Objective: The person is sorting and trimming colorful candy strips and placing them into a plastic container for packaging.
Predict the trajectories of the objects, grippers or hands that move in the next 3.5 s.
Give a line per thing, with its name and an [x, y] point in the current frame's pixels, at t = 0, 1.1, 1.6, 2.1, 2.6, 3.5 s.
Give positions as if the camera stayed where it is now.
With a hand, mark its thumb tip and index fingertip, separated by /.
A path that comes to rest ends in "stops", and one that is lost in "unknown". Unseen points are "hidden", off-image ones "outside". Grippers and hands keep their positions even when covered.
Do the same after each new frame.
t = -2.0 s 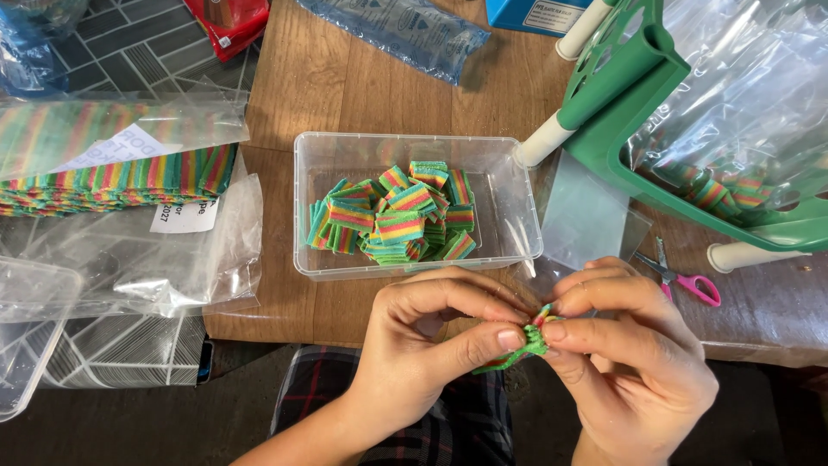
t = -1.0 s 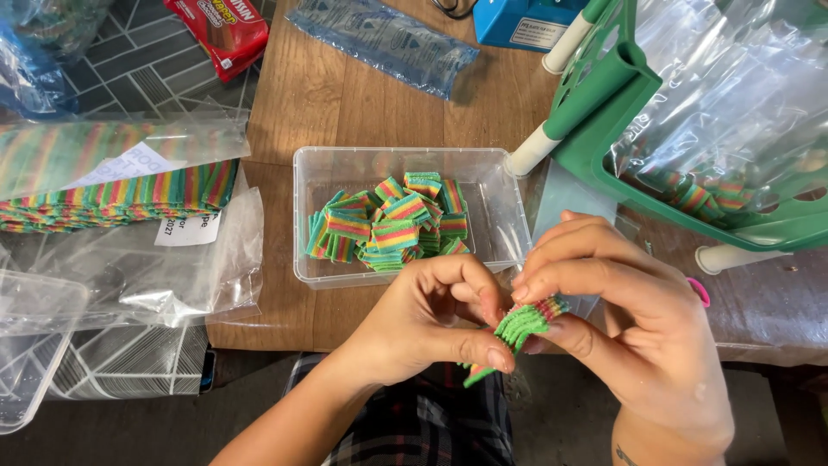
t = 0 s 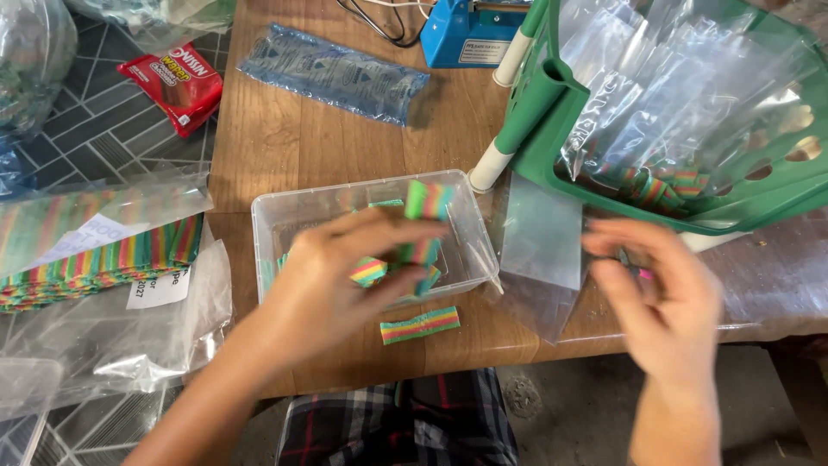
pink-handled scissors: [644, 274] [642, 295] [647, 307] [481, 269] [474, 267] [481, 266]
green-edged stack of rainbow candy strips: [422, 236] [383, 231] [409, 224] [419, 241] [419, 242] [407, 252]
left hand: [420, 270]/[441, 235] [387, 265]/[395, 217] [410, 257]/[423, 205] [416, 279]/[438, 221] [414, 283]/[438, 219] [401, 288]/[431, 218]
right hand: [597, 261]/[601, 227] [657, 327]/[669, 299] [638, 376]/[647, 282] [493, 326]/[480, 270] [495, 324]/[471, 260] [485, 296]/[525, 276]

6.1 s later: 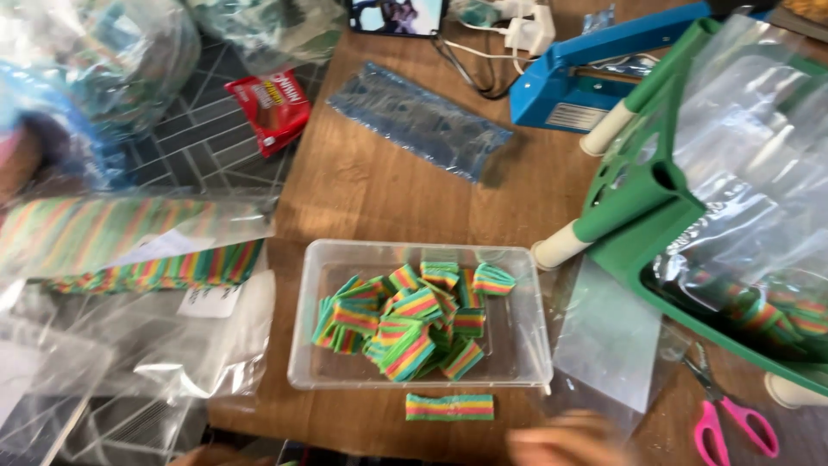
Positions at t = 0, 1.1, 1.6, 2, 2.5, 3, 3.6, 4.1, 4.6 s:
teal-edged bunch of rainbow candy strips: hidden [507, 432] [509, 443] [527, 449] [528, 455] [535, 456] [544, 456] [540, 461] [533, 462]
sheet of joined rainbow candy strips: hidden [149, 289] [147, 290] [138, 287] [147, 289] [147, 305] [139, 302] [147, 259] [118, 242]
left hand: outside/[297, 458] [158, 315]/[164, 276] [161, 313]/[164, 274] [161, 307]/[167, 271] [156, 293]/[158, 274] [155, 293]/[159, 275] [146, 294]/[136, 277] [119, 263]/[106, 260] [74, 242]/[66, 238]
right hand: [525, 449]/[523, 427] [532, 430]/[534, 421] [532, 443]/[532, 429] [551, 451]/[550, 440] [553, 458]/[554, 441] [556, 456]/[557, 444] [568, 460]/[569, 449] [561, 465]/[564, 450] outside/[557, 453]

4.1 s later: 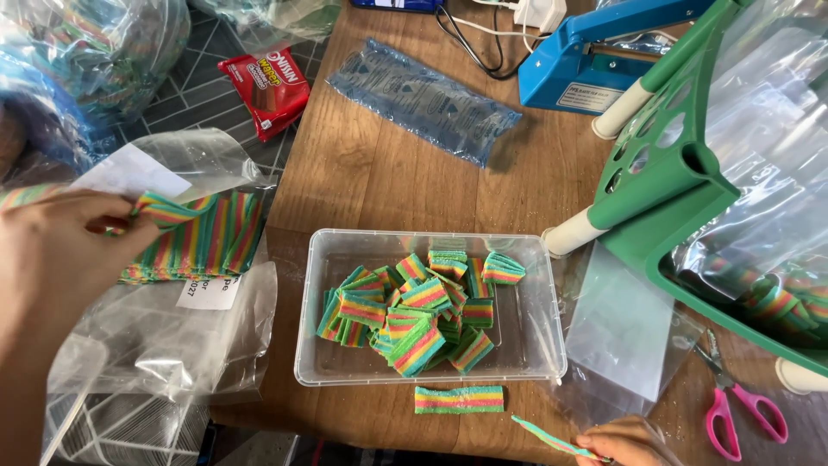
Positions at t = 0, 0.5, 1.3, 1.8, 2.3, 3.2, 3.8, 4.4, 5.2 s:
teal-edged bunch of rainbow candy strips: [554, 440] [546, 441] [533, 432] [521, 438] [547, 401] [479, 392] [471, 381] [474, 377] [502, 376]
sheet of joined rainbow candy strips: [173, 211] [145, 192] [188, 301] [182, 327] [114, 268] [450, 342] [456, 346] [471, 353] [488, 361]
left hand: [146, 213]/[133, 209] [103, 188]/[95, 184] [177, 323]/[207, 280] [144, 339]/[202, 299] [112, 276]/[114, 247] [447, 345]/[447, 329] [453, 369]/[462, 347] [462, 384]/[467, 355] [475, 392]/[482, 361]
right hand: [575, 446]/[580, 432] [567, 449]/[572, 434] [553, 444]/[558, 432] [541, 441]/[542, 430] [568, 410]/[576, 394] [492, 379]/[494, 370] [482, 360]/[496, 354] [494, 361]/[499, 352] [516, 371]/[522, 366]

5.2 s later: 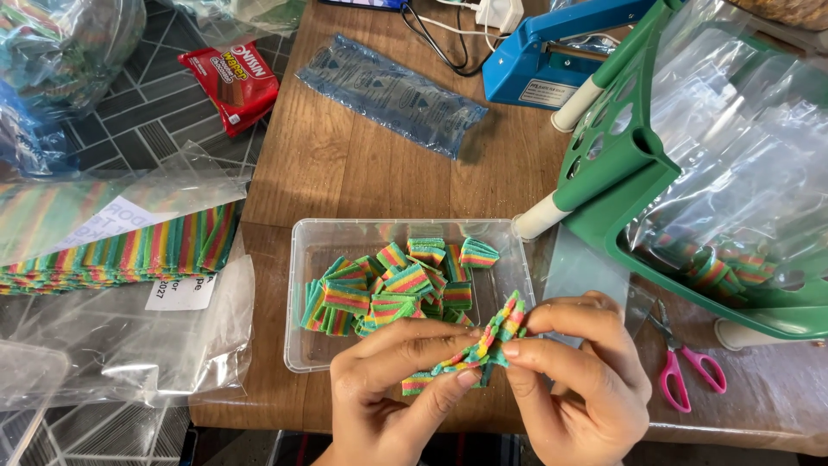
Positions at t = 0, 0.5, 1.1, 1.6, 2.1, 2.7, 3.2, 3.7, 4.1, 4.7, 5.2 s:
teal-edged bunch of rainbow candy strips: [497, 355] [491, 364] [489, 351] [519, 407] [573, 439] [503, 354] [513, 354] [517, 358] [520, 364] [519, 424] [547, 399]
sheet of joined rainbow candy strips: [484, 340] [464, 343] [474, 335] [469, 347] [404, 279] [475, 331] [480, 338] [483, 345] [482, 348] [476, 337] [408, 257]
left hand: [474, 371]/[479, 341] [462, 358]/[466, 344] [469, 363]/[473, 339] [444, 332]/[453, 338] [376, 281]/[384, 274] [461, 344]/[469, 324] [469, 355]/[478, 333] [471, 359]/[484, 343] [472, 366]/[486, 343] [445, 320]/[462, 322] [365, 247]/[379, 224]
right hand: [509, 348]/[515, 343] [512, 348]/[510, 360] [502, 338]/[509, 334] [568, 422]/[569, 430] [590, 429]/[628, 440] [519, 349]/[541, 312] [520, 344]/[542, 321] [530, 346]/[538, 353] [537, 361]/[547, 338] [565, 448]/[537, 452] [615, 456]/[632, 457]

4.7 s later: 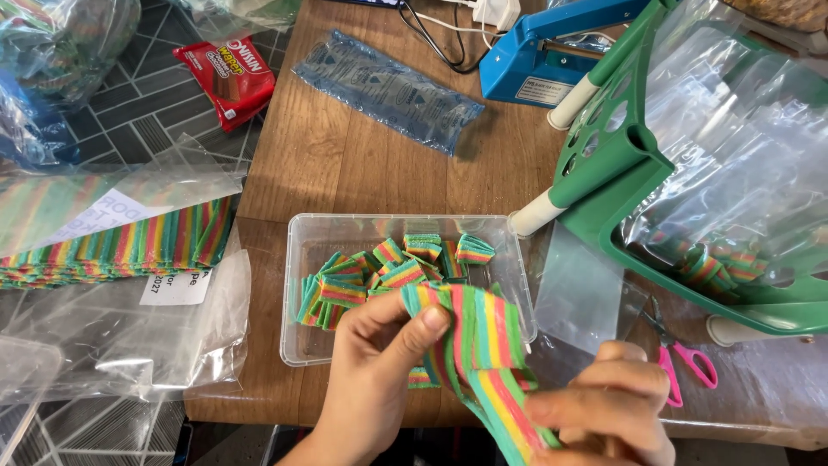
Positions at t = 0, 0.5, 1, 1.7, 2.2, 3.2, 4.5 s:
teal-edged bunch of rainbow candy strips: [512, 417] [540, 392] [509, 359] [518, 353] [521, 350] [530, 396] [595, 407]
sheet of joined rainbow candy strips: [471, 331] [404, 254] [433, 290] [452, 353] [456, 359] [468, 388] [108, 312]
left hand: [441, 315]/[457, 317] [362, 243]/[375, 220] [415, 300]/[423, 280] [433, 368]/[460, 338] [447, 369]/[468, 345] [443, 396]/[480, 383] [135, 276]/[111, 240]
right hand: [558, 439]/[531, 444] [606, 447]/[623, 448] [528, 359]/[525, 351] [520, 355]/[535, 299] [529, 348]/[528, 332] [529, 404]/[548, 350] [628, 392]/[627, 384]

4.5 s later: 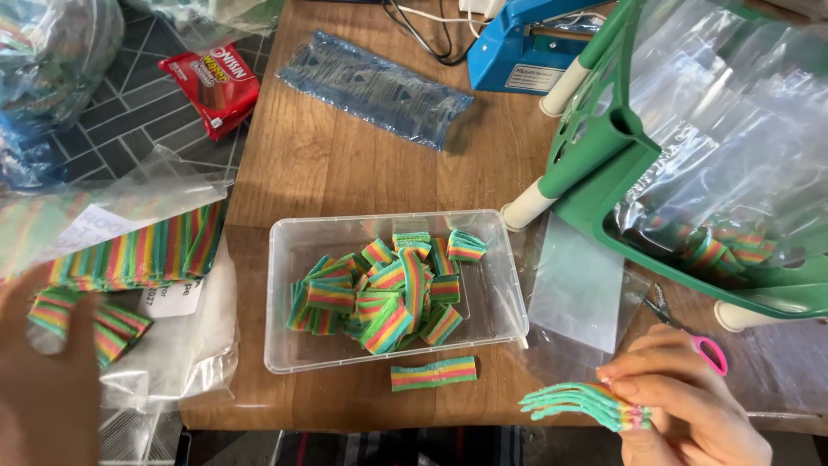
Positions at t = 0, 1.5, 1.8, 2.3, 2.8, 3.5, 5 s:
teal-edged bunch of rainbow candy strips: [585, 405] [482, 355] [483, 362] [493, 369] [494, 388] [513, 380] [506, 324]
left hand: [121, 291]/[94, 257] [453, 335]/[463, 333] [456, 346]/[470, 340] [469, 377]/[480, 358] [477, 435]/[469, 379] [474, 397]/[473, 370] [486, 370]/[515, 351]
right hand: [619, 389]/[617, 380] [488, 362]/[512, 342] [486, 369]/[508, 349] [505, 369]/[519, 351] [517, 380]/[505, 356] [553, 370]/[528, 342] [553, 363]/[572, 271]

